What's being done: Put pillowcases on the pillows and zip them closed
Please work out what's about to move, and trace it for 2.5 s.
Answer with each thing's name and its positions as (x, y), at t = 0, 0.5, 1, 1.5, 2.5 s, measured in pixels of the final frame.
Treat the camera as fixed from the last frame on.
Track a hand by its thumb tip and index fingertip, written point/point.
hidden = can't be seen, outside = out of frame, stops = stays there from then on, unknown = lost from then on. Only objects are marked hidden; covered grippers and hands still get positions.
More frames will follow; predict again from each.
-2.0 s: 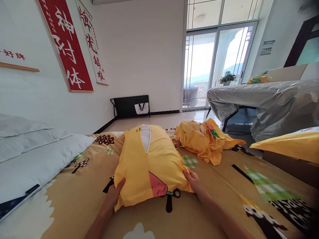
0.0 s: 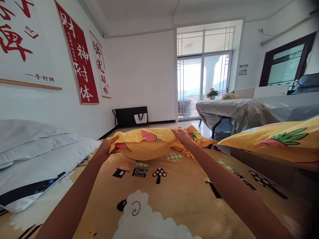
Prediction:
pillow in yellow rabbit-print pillowcase: (144, 144) (149, 181) (150, 179) (149, 177) (148, 174)
right hand: (169, 129)/(172, 134) (198, 195)/(207, 199) (175, 208)/(166, 187) (173, 196)/(163, 188) (172, 195)/(163, 189)

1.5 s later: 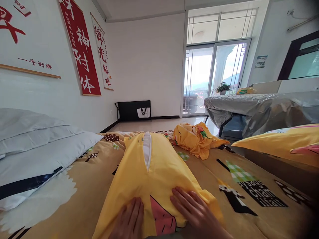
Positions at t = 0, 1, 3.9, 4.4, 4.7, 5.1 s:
pillow in yellow rabbit-print pillowcase: (154, 183) (153, 180) (154, 179) (154, 180) (154, 180) (147, 147)
right hand: (184, 210)/(171, 199) (183, 210)/(172, 200) (204, 213)/(200, 222) (204, 216)/(199, 222) (205, 217)/(201, 224) unknown

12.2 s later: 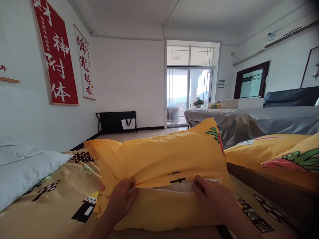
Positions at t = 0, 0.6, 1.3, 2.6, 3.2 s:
pillow in yellow rabbit-print pillowcase: (162, 176) (162, 175) (158, 178) (137, 207) (125, 232)
left hand: (136, 188)/(135, 186) (135, 196)/(138, 200) (131, 194)/(139, 193) (103, 224)/(98, 237) outside
right hand: (194, 185)/(195, 190) (192, 178)/(188, 170) (213, 177)/(210, 172) (197, 220)/(193, 223) (229, 210)/(220, 182)

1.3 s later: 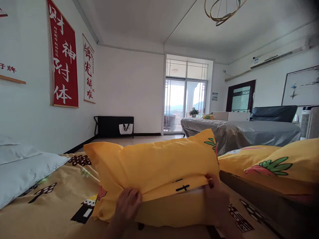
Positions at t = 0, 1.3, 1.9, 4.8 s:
pillow in yellow rabbit-print pillowcase: (157, 179) (139, 203) (134, 216) (122, 211)
left hand: (133, 192)/(141, 192) (112, 215)/(105, 228) outside (42, 149)/(32, 153)
right hand: (204, 179)/(202, 175) (190, 217)/(187, 219) (212, 198)/(206, 178) (200, 139)/(201, 139)

